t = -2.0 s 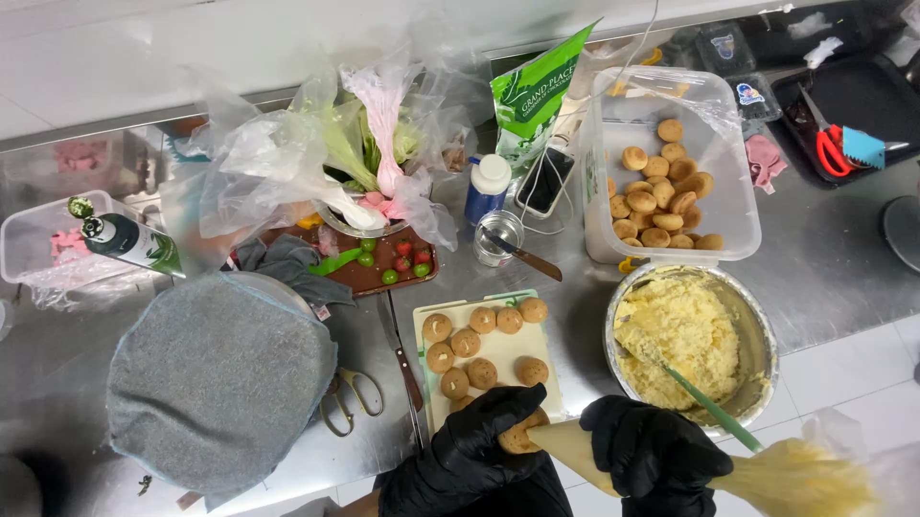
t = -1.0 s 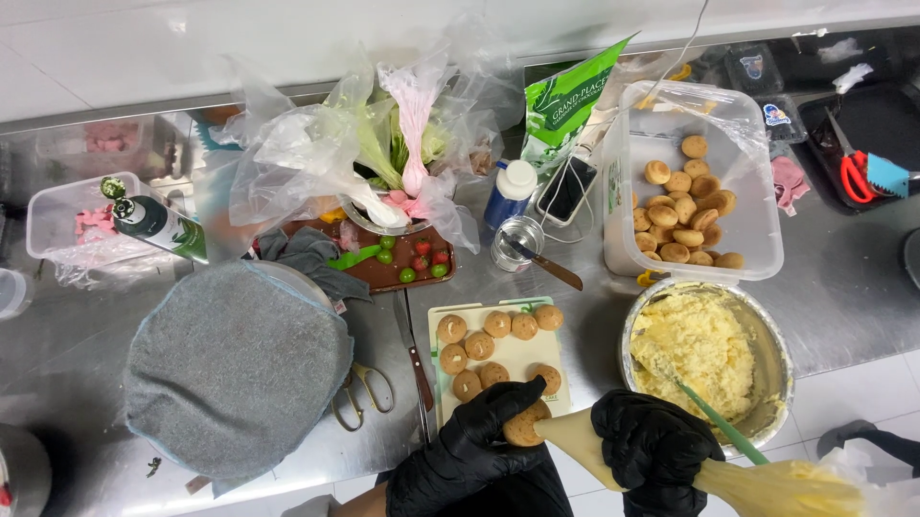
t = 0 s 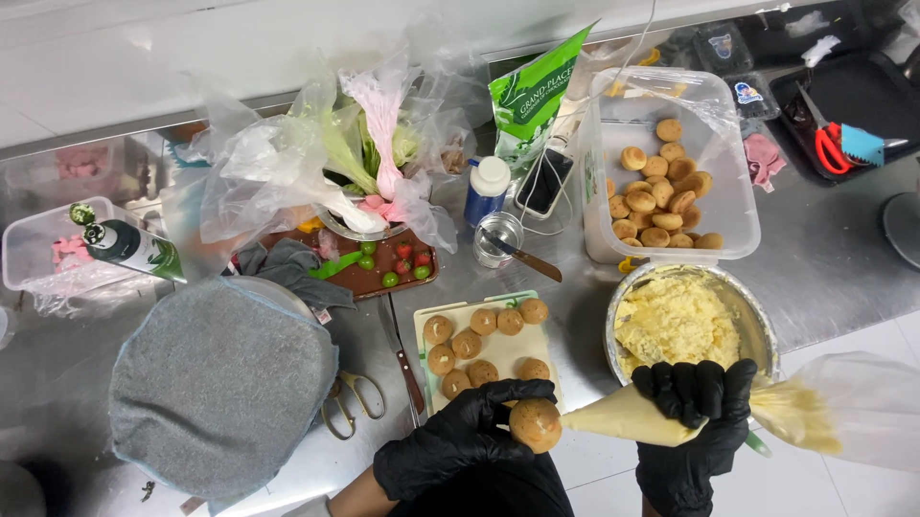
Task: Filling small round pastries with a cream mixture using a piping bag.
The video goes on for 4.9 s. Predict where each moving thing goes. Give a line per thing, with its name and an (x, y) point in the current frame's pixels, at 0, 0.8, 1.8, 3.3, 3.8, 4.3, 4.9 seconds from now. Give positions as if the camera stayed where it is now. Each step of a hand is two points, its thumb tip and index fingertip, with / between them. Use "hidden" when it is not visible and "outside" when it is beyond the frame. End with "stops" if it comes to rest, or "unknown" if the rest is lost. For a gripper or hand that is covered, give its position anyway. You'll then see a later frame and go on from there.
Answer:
piping bag of yellow cream: (704, 411) (793, 481) (717, 434) (693, 449) (695, 447) (693, 443) (718, 437)
small round pastry: (535, 424) hidden (526, 349) stops
small round pastry: (532, 372) (532, 372) (550, 421) (532, 425) (531, 423) (529, 419) (540, 421)
left hand: (529, 457)/(548, 391) (518, 348)/(542, 335) (560, 454)/(564, 389) (541, 456)/(538, 388) (542, 455)/(539, 386) (541, 452)/(535, 384) (549, 460)/(554, 386)
right hand: (758, 367)/(711, 425) (827, 473)/(826, 429) (772, 436)/(682, 461) (644, 439)/(597, 460) (635, 431)/(600, 453) (623, 429)/(599, 452) (721, 447)/(660, 478)

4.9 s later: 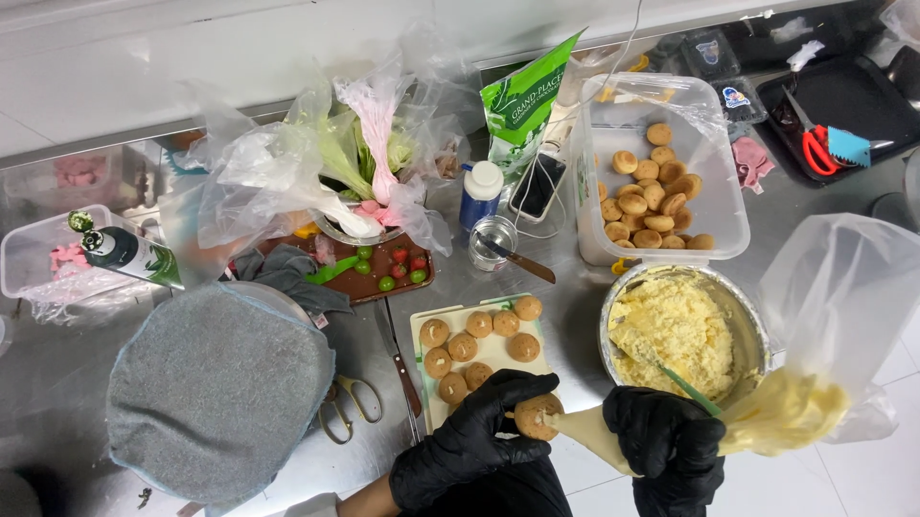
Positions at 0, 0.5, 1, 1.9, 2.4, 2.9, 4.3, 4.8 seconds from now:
piping bag of yellow cream: (712, 425) (719, 430) (755, 444) (725, 490) (762, 477) (558, 384) (531, 393) (522, 359)
small round pastry: (538, 415) (559, 430) (549, 400) (542, 389) stops
left hand: (547, 453)/(552, 380) (555, 467)/(570, 398) (552, 428)/(560, 383) (546, 412)/(556, 370) (587, 423)/(587, 375) (552, 320)/(578, 301) (581, 297)/(599, 293) (558, 250)/(582, 234)
right hand: (715, 434)/(657, 468) (768, 425)/(695, 469) (801, 442)/(725, 468) (740, 467)/(713, 466) (697, 443)/(704, 434) (544, 433)/(541, 391) (530, 340)/(530, 369) (529, 301)/(502, 313)

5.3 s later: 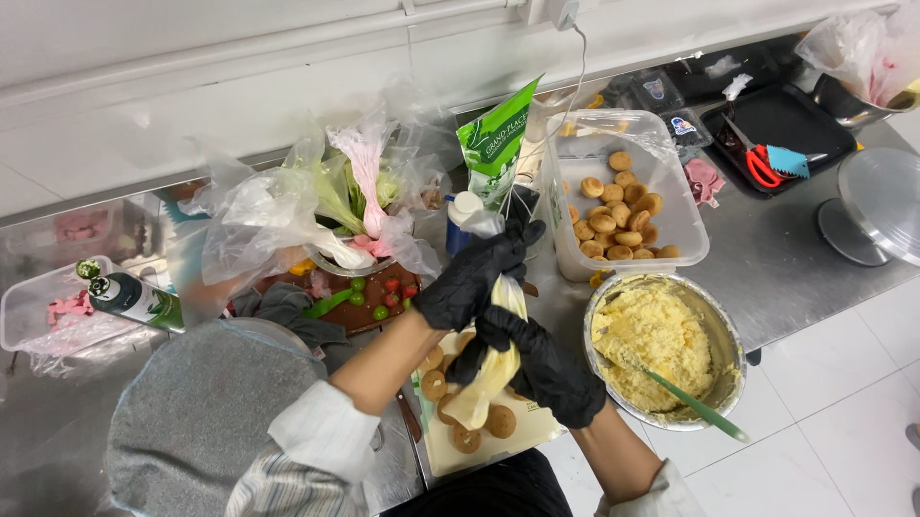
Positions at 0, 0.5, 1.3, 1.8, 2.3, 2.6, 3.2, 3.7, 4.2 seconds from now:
piping bag of yellow cream: (499, 330) (507, 358) (499, 337) (484, 327) (545, 329) (680, 367) (686, 392) (699, 423) (706, 455)
small round pastry: (472, 397) (472, 397) (472, 397) (472, 397) (472, 397) (485, 396) (517, 394) (530, 429) (522, 428)
left hand: (518, 245)/(540, 233) (516, 332)/(522, 331) (511, 243)/(505, 256) (489, 203)/(489, 220) (496, 233)/(513, 208) (481, 412)/(485, 401) (530, 425)/(529, 373) (538, 459)/(541, 398) (524, 459)/(528, 388)
right hand: (496, 314)/(483, 333) (514, 356)/(492, 331) (490, 294)/(483, 311) (474, 305)/(467, 313) (556, 332)/(561, 353) (678, 351)/(662, 366) (696, 367)/(670, 414) (741, 417)/(668, 481) (728, 439)/(649, 481)

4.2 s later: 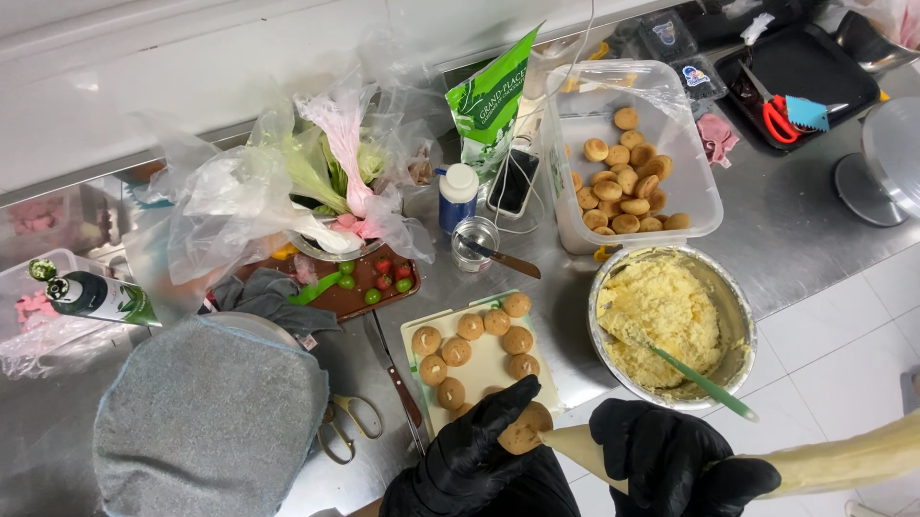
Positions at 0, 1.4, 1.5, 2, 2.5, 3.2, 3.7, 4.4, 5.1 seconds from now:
piping bag of yellow cream: (726, 462) (700, 420) (701, 412) (684, 428) (677, 418) (679, 405) (640, 330) (671, 380) (682, 361)
small round pastry: (525, 428) (514, 414) (515, 414) (511, 403) (506, 399) (508, 398) (507, 388) (517, 394) (523, 400)
left hand: (527, 458)/(530, 385) (526, 442)/(519, 371) (524, 440)/(518, 370) (528, 440)/(515, 359) (523, 437)/(512, 354) (526, 433)/(515, 352) (530, 421)/(511, 342) (535, 426)/(519, 348) (533, 437)/(527, 357)
right hand: (752, 448)/(662, 486) (665, 411)/(604, 450) (673, 400)/(604, 443) (638, 412)/(577, 437) (626, 408)/(567, 412) (614, 383)/(575, 398) (580, 320)/(562, 333) (605, 368)/(571, 395) (640, 358)/(588, 362)

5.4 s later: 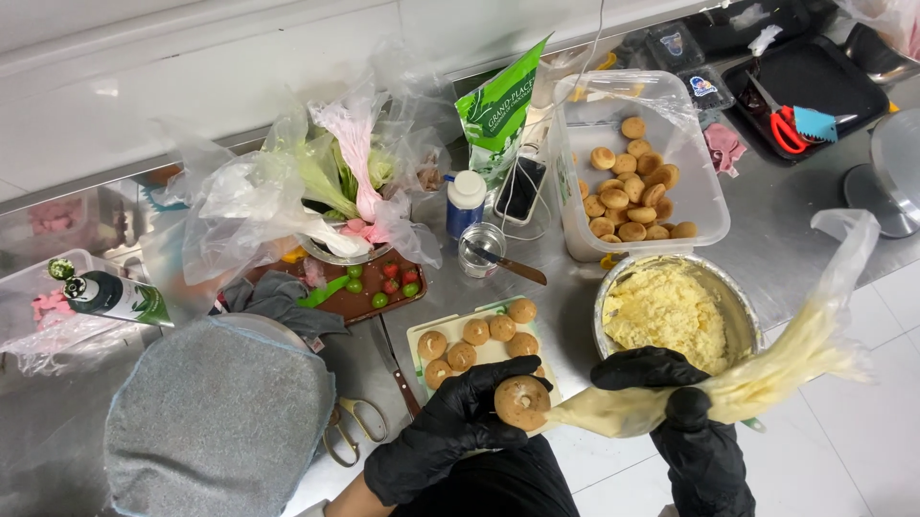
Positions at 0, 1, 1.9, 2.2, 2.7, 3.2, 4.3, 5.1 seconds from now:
piping bag of yellow cream: (712, 398) (736, 462) (691, 515) (771, 490) (750, 449) (550, 396) (806, 466) (590, 390)
small round pastry: (520, 402) (589, 419) (479, 383) (483, 381) (480, 373) stops
left hand: (522, 436)/(532, 366) (588, 463)/(607, 385) (475, 404)/(491, 372) (477, 398)/(494, 369) (553, 430)/(556, 389) (493, 350)/(514, 343) (598, 408)/(615, 352) (557, 349)/(571, 360)
right hand: (669, 431)/(652, 401) (687, 428)/(669, 411) (670, 443)/(654, 421) (724, 444)/(715, 425) (672, 451)/(662, 420) (596, 421)/(571, 379) (722, 480)/(712, 441) (646, 425)/(632, 374)

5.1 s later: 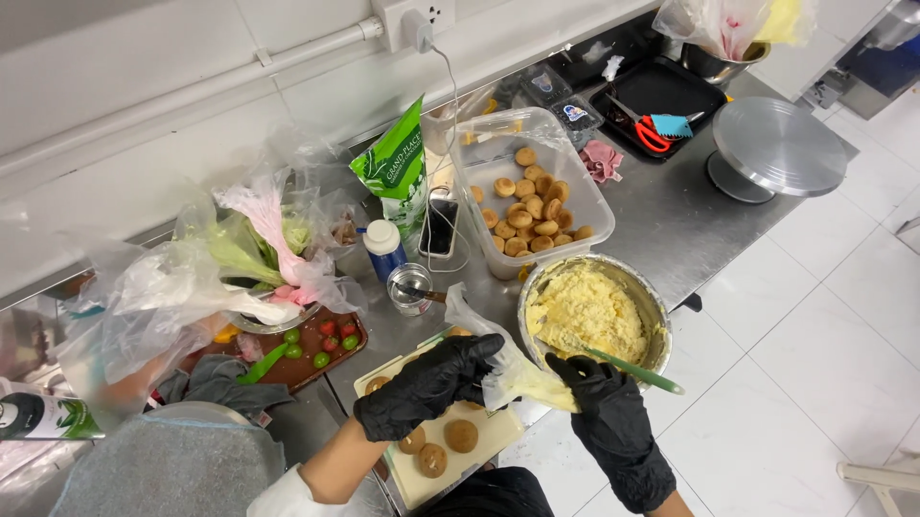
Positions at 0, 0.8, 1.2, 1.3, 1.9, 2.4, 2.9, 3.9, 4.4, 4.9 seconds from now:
piping bag of yellow cream: (525, 379) (513, 330) (513, 370) (510, 379) (489, 428) (483, 440) (433, 411) (500, 387) (498, 386) (506, 388)
green-handled spatula: (615, 362) (615, 362) (615, 362) (615, 362) (615, 362) (615, 362) (616, 348) (624, 330) (586, 352) (599, 342)
left hand: (483, 348)/(502, 356) (472, 337)/(483, 327) (467, 359)/(480, 340) (461, 356)/(476, 337) (447, 365)/(470, 352) (424, 435)/(445, 409) (452, 479)/(473, 457) (502, 387)/(509, 373) stops
right hand: (583, 399)/(558, 356) (543, 384)/(551, 345) (562, 355)/(539, 349) (558, 369)/(539, 363) (555, 452)/(514, 448) (509, 464)/(488, 458) (636, 367)/(631, 361) (654, 351)/(656, 353) (606, 364)/(597, 363) (633, 371)/(609, 367)

